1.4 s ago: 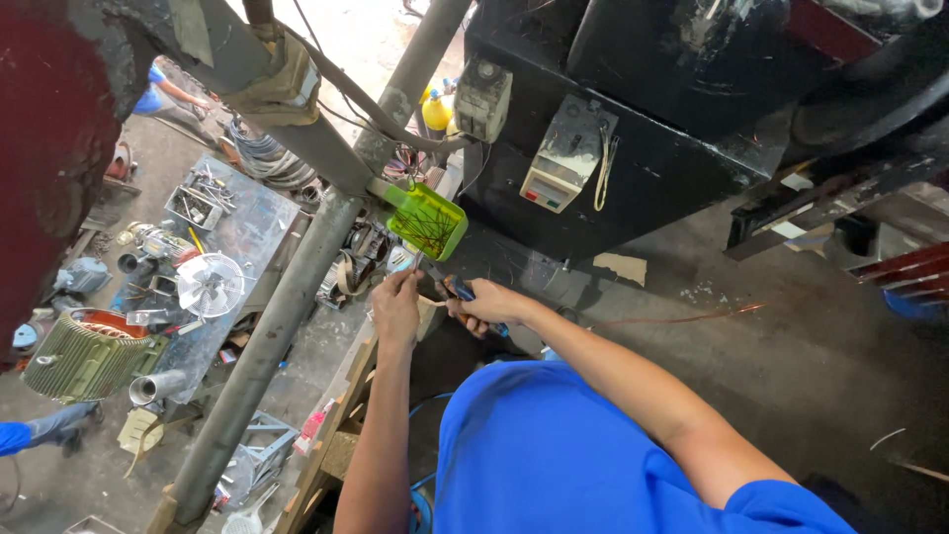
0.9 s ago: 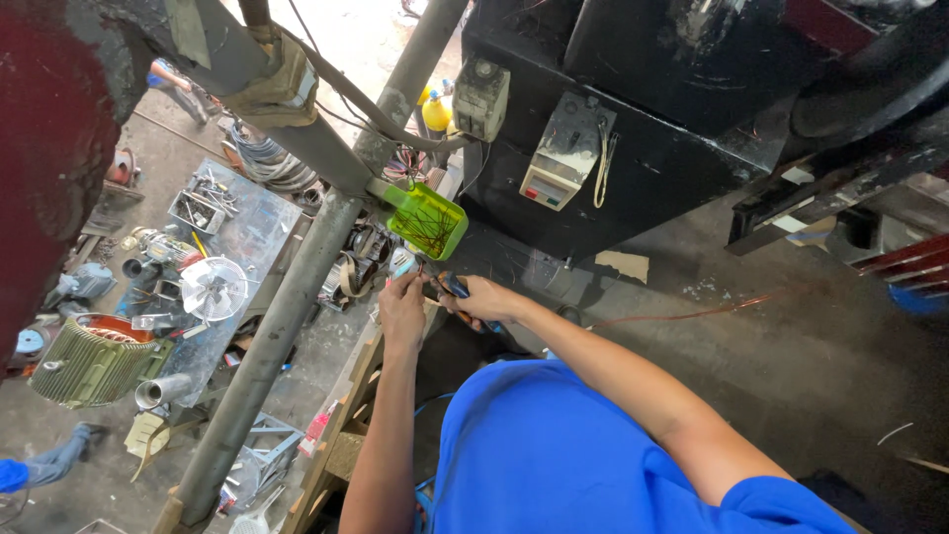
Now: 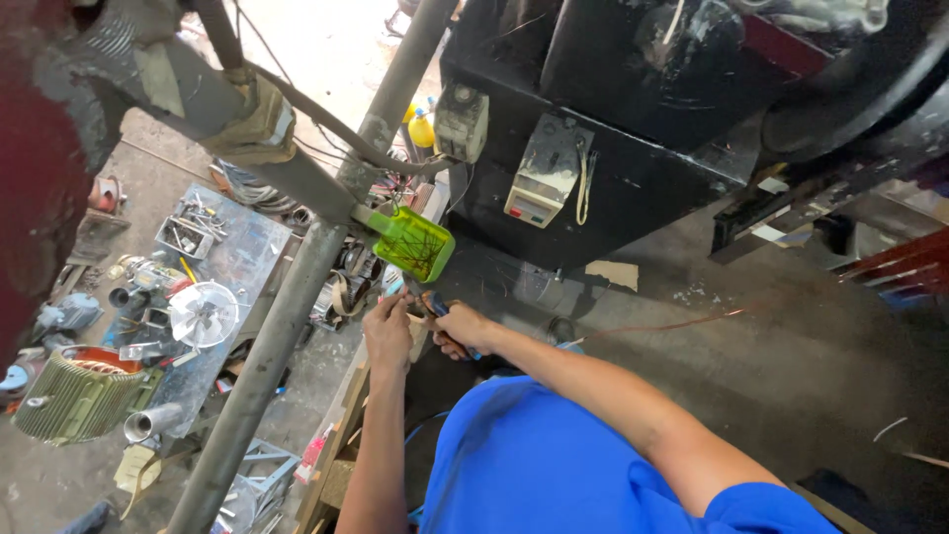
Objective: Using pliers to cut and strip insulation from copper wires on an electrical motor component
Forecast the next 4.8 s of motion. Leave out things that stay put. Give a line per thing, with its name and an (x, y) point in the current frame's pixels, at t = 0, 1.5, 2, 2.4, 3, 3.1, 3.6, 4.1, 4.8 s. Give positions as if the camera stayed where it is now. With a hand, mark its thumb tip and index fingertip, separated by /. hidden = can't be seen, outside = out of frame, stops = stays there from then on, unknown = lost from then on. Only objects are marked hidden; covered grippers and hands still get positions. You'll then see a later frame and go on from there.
blue and orange pliers: (440, 313) (452, 260) (471, 237) (457, 322) (449, 310) (447, 308) (440, 315) (444, 324) (454, 279)
long copper wire: (403, 294) (432, 333) (422, 306) (408, 298) (409, 300) (410, 299) (403, 298) (406, 308) (440, 319)
left hand: (400, 302)/(408, 297) (425, 375)/(436, 374) (413, 335)/(423, 330) (404, 318)/(413, 308) (406, 317)/(412, 303) (407, 317)/(414, 303) (399, 314)/(407, 300) (407, 335)/(406, 316) (436, 330)/(440, 330)
right hand: (430, 328)/(427, 328) (435, 281)/(438, 280) (449, 244)/(452, 238) (452, 337)/(451, 333) (437, 322)/(440, 316) (440, 324)/(443, 319) (426, 326)/(433, 341) (435, 352)/(434, 343) (423, 310)/(441, 304)

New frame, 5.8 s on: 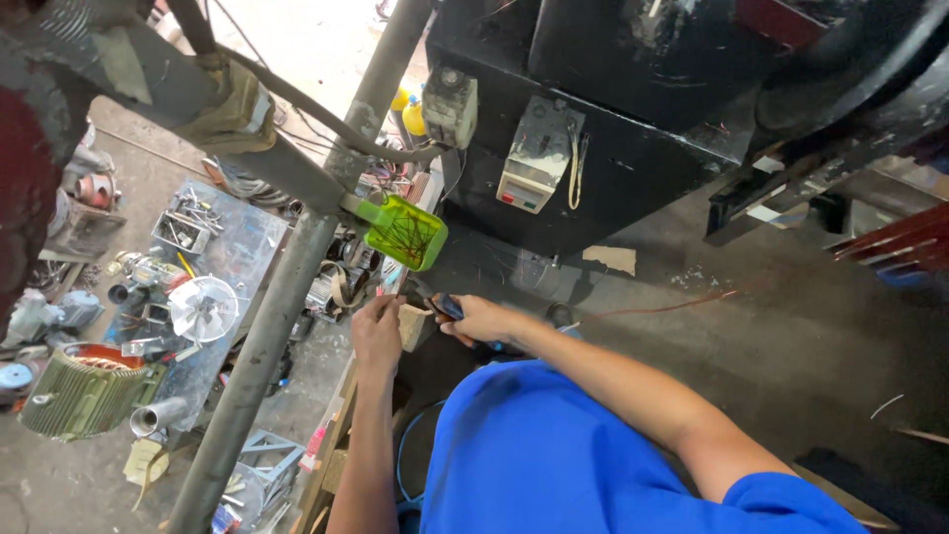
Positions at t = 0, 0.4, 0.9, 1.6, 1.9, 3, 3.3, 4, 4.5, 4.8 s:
blue and orange pliers: (446, 309) (438, 297) (437, 296) (429, 310) (440, 293) (432, 250) (445, 249) (432, 293) stops
long copper wire: (400, 288) (403, 286) (398, 286) (389, 289) (420, 321) (408, 308) (394, 292) (394, 271) stops
left hand: (394, 303)/(402, 297) (396, 301)/(404, 290) (392, 299)/(400, 287) (383, 304)/(389, 295) (414, 334)/(411, 330) (402, 332)/(408, 330) (381, 321)/(392, 316) (388, 293)/(395, 274) stops
right hand: (439, 332)/(442, 332) (431, 317)/(437, 313) (427, 312)/(435, 319) (425, 331)/(425, 330) (420, 316)/(429, 315) (413, 267)/(420, 267) (424, 261)/(428, 266) (425, 316)/(434, 318) (427, 305)/(434, 306) (428, 307)/(435, 311)

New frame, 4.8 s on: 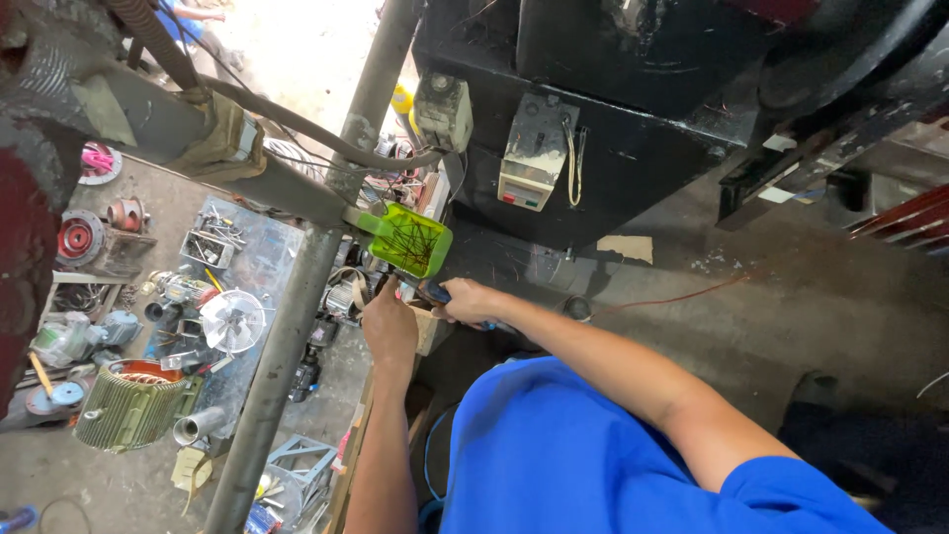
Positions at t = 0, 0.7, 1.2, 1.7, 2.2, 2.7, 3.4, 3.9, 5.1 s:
blue and orange pliers: (436, 295) (438, 296) (438, 298) (435, 313) (443, 301) (450, 288) (458, 250) (445, 233) (446, 297)
long copper wire: (396, 277) (398, 278) (399, 276) (390, 283) (392, 286) (435, 317) (441, 324) (410, 307) (405, 290)
left hand: (393, 303)/(397, 279) (392, 303)/(395, 280) (396, 305)/(399, 279) (390, 301)/(394, 292) (390, 303)/(392, 289) (432, 334)/(427, 329) (433, 374)/(446, 370) (396, 351)/(407, 343) (402, 304)/(407, 283)
right hand: (438, 312)/(445, 315) (439, 315)/(440, 311) (432, 314)/(439, 325) (424, 323)/(427, 333) (421, 305)/(427, 322) (431, 313)/(439, 307) (440, 269)/(443, 267) (423, 246)/(426, 244) (442, 312)/(448, 310)

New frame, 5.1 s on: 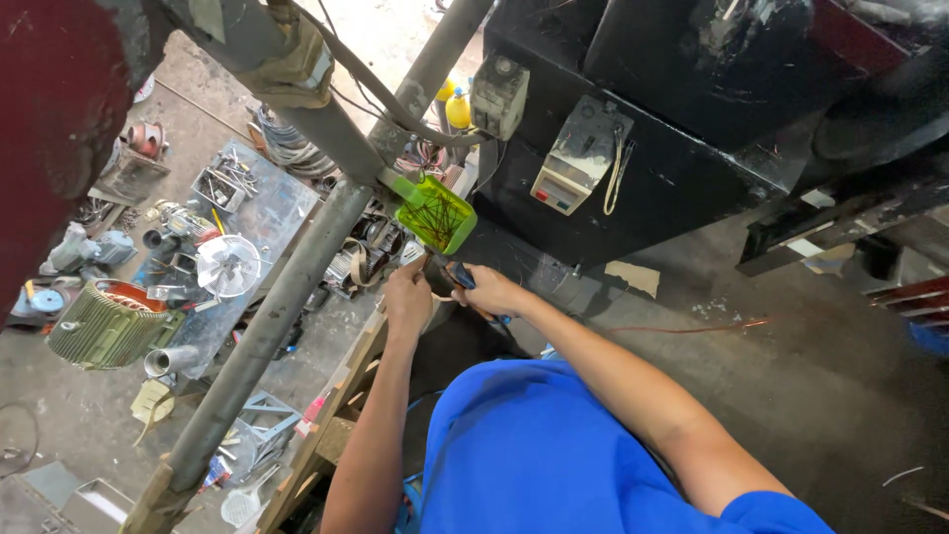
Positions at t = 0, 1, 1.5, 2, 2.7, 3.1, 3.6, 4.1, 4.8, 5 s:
blue and orange pliers: (461, 277) (454, 298) (466, 291) (489, 249) (482, 285) (463, 298) (463, 282) (454, 279) stops
long copper wire: (424, 261) (406, 267) (444, 309) (460, 321) (394, 291) (421, 276) (428, 262) (419, 264) (415, 268) (411, 266)
left hand: (419, 273)/(427, 255) (404, 283)/(410, 267) (448, 320)/(444, 310) (443, 370)/(456, 370) (380, 321)/(389, 304) (413, 307)/(424, 288) (411, 297)/(419, 279) (403, 300)/(413, 281) (400, 293)/(410, 277) (398, 285)/(410, 268)
right hand: (455, 291)/(461, 290) (434, 300)/(437, 311) (441, 304)/(452, 305) (473, 264)/(474, 264) (468, 303)/(475, 300) (454, 316)/(469, 325) (458, 301)/(464, 300) (452, 296)/(459, 290) (449, 296)/(456, 299) (440, 290)/(447, 299)

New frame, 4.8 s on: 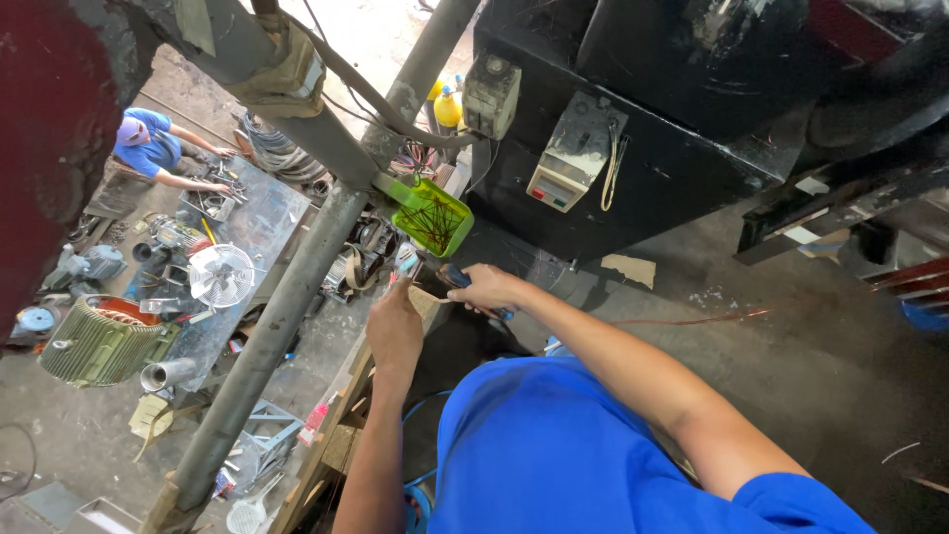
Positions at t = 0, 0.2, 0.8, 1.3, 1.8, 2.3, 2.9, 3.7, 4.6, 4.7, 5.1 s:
blue and orange pliers: (455, 279) (455, 280) (454, 288) (473, 275) (462, 263) (467, 236) (478, 296) (458, 288) (449, 283) (447, 280) (467, 297)
long copper wire: (414, 271) (410, 270) (405, 281) (451, 300) (445, 301) (434, 297) (412, 290) (420, 279) (412, 281) (412, 280) (424, 294)
left hand: (401, 297)/(410, 281) (398, 290)/(409, 271) (401, 303)/(405, 286) (448, 318)/(452, 310) (443, 310)/(443, 308) (412, 356)/(422, 344) (399, 318)/(409, 306) (409, 300)/(420, 288) (405, 295)/(414, 286) (405, 295)/(415, 285) (421, 325)/(429, 310)
right hand: (449, 298)/(457, 300) (440, 292)/(448, 301) (430, 280)/(435, 300) (448, 290)/(456, 289) (427, 278)/(435, 274) (442, 242)/(445, 237) (473, 320)/(478, 316) (452, 299)/(459, 300) (433, 293)/(439, 296) (432, 289)/(438, 291) (450, 313)/(447, 311)

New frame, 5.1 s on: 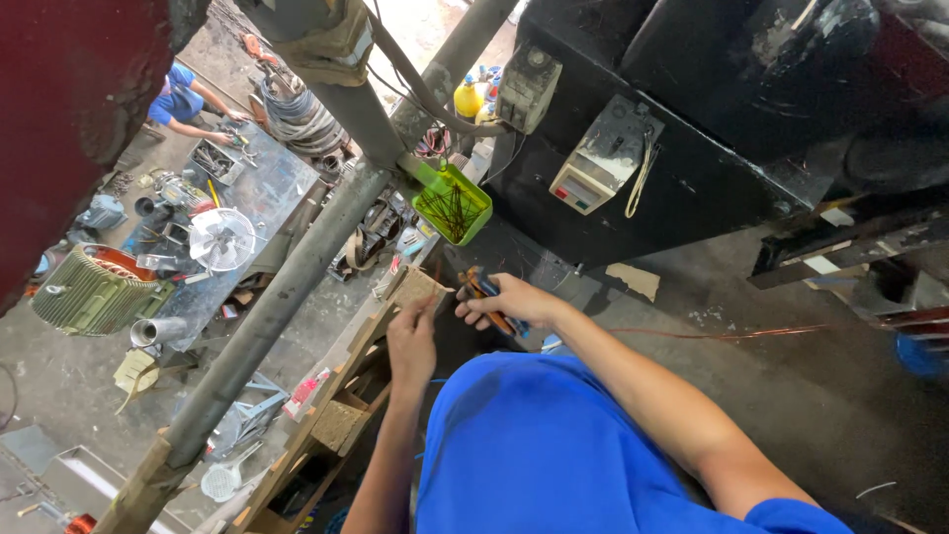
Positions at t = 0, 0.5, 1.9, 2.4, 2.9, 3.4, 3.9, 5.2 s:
blue and orange pliers: (479, 288) (482, 264) (482, 292) (469, 275) (467, 273) (461, 277) (465, 288) (487, 246)
long copper wire: (436, 280) (458, 289) (427, 283) (427, 274) (423, 274) (418, 273) (407, 276) (451, 308)
left hand: (430, 311)/(439, 297) (456, 295)/(464, 293) (419, 308)/(429, 293) (413, 303)/(422, 286) (407, 300)/(418, 286) (410, 294)/(420, 279) (400, 307)/(409, 289) (438, 352)/(448, 337)
right hand: (460, 302)/(457, 300) (447, 275)/(458, 274) (470, 311)/(483, 319) (467, 293)/(469, 286) (462, 289)/(471, 294) (445, 286)/(452, 290) (442, 289)/(447, 293) (462, 251)/(466, 247)

